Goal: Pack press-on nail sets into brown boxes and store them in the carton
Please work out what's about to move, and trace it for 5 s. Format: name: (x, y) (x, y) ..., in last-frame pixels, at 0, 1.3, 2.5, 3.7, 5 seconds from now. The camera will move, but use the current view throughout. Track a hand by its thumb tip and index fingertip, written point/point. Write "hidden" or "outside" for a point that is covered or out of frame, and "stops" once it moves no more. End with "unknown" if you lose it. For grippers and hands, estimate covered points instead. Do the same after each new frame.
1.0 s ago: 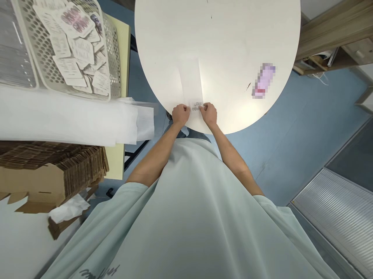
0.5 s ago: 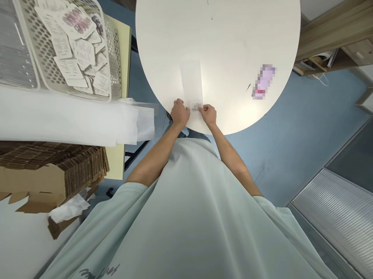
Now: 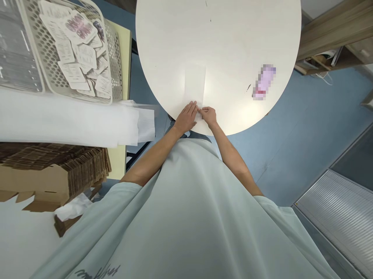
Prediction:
nail set in white foam wrap: (195, 95) (188, 89) (190, 101) (188, 103) (164, 89)
left hand: (200, 119)/(199, 106) (187, 98)/(181, 104) (186, 110)/(186, 106) (187, 107)/(182, 104) (151, 117)/(151, 108)
right hand: (196, 106)/(200, 111) (195, 98)/(197, 101) (193, 109)/(194, 106) (194, 109)/(196, 108) (184, 105)/(184, 102)

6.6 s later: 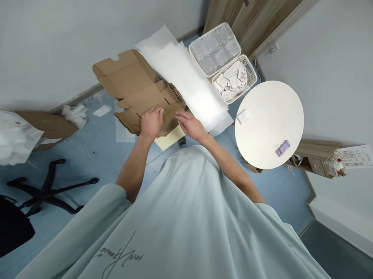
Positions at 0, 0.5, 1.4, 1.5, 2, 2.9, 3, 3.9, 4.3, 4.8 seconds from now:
brown cardboard mailer box: (139, 95) (139, 96) (277, 117) (285, 126) (267, 138) (255, 138) stops
left hand: (162, 111)/(165, 114) (158, 113)/(163, 111) (256, 136)/(266, 136) (262, 141)/(270, 143) (252, 147)/(255, 150) (238, 144)/(242, 140) (238, 144)/(241, 141) (239, 137)/(241, 139) (242, 135)/(244, 133) (239, 132)/(238, 131)
right hand: (178, 121)/(171, 119) (181, 124)/(173, 122) (289, 138)/(281, 139) (289, 145)/(284, 148) (268, 154)/(268, 155) (259, 144)/(261, 142) (258, 143)/(261, 140) (245, 150)/(255, 140) stops

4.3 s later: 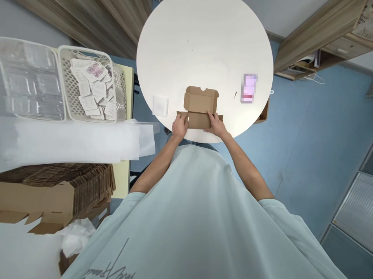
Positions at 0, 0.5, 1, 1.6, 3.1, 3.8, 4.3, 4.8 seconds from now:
nail set in white foam wrap: (160, 105) (160, 105) (160, 105) (160, 105) (160, 105) (160, 105) (160, 107) (169, 114)
left hand: (186, 122)/(188, 116) (179, 123)/(179, 122) (188, 123)/(188, 119) (187, 123)/(188, 122) (187, 123)/(189, 121) (185, 118)/(183, 120) (164, 111)/(155, 108) (169, 114)/(163, 113)

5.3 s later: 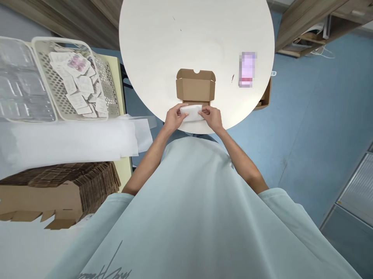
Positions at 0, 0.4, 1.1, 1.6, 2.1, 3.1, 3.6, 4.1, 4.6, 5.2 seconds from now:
nail set in white foam wrap: (192, 113) (198, 111) (196, 110) (196, 110) (196, 99) hidden hidden hidden hidden hidden
brown cardboard mailer box: (195, 93) (195, 93) (197, 95) (196, 96) (197, 91) (198, 107) (198, 108) (198, 106) (199, 114) (197, 112)
left hand: (190, 112)/(187, 106) (191, 110)/(189, 107) (186, 93)/(177, 89) (189, 88)/(179, 76) (188, 84)/(181, 73) (187, 118)/(189, 113) (185, 119)/(189, 114) (186, 118)/(187, 110) (186, 113)/(186, 113) (188, 111)/(186, 108)
right hand: (197, 111)/(198, 112) (203, 109)/(201, 111) (208, 93)/(211, 98) (204, 85)/(210, 84) (208, 82)/(210, 77) (210, 120)/(210, 120) (211, 119)/(208, 122) (211, 118)/(209, 112) (212, 111)/(211, 112) (211, 108)/(209, 104)

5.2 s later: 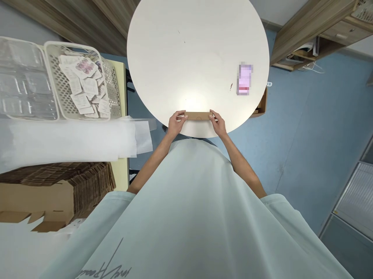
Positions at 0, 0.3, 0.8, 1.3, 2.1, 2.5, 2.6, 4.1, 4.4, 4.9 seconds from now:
brown cardboard mailer box: (197, 116) (198, 115) (198, 115) (198, 117) (205, 117) (221, 126) (224, 131) (300, 105) (281, 96) (260, 92)
left hand: (188, 115)/(186, 112) (188, 112)/(187, 111) (190, 116)/(188, 110) (188, 122)/(186, 115) (197, 127)/(190, 123) (212, 138)/(203, 132) (215, 141)/(206, 135) (290, 114)/(285, 109) (279, 105)/(278, 103) (261, 99)/(260, 97)
right hand: (210, 113)/(209, 110) (210, 112)/(209, 109) (209, 114)/(209, 109) (207, 119)/(210, 115) (218, 121)/(217, 118) (232, 133)/(232, 129) (235, 137)/(235, 132) (303, 111)/(300, 114) (277, 103)/(279, 102) (257, 95)/(258, 96)

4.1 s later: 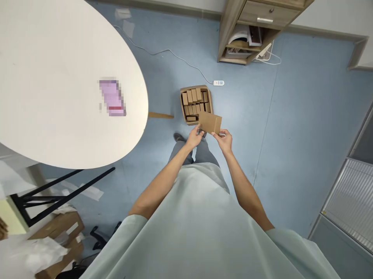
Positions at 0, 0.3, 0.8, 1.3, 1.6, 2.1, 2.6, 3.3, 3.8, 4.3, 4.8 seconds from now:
brown cardboard mailer box: (210, 122) (208, 105) (203, 97) (203, 94) (203, 91) (203, 91) (203, 91) hidden hidden hidden hidden
left hand: (205, 132)/(204, 125) (205, 117)/(206, 114) (197, 108)/(197, 105) (195, 107)/(196, 102) (194, 107)/(196, 102) (195, 116)/(195, 114) (166, 144)/(168, 135) (40, 243)/(53, 222) outside outside outside
right hand: (211, 131)/(217, 131) (207, 113)/(212, 112) (200, 101)/(204, 101) unknown

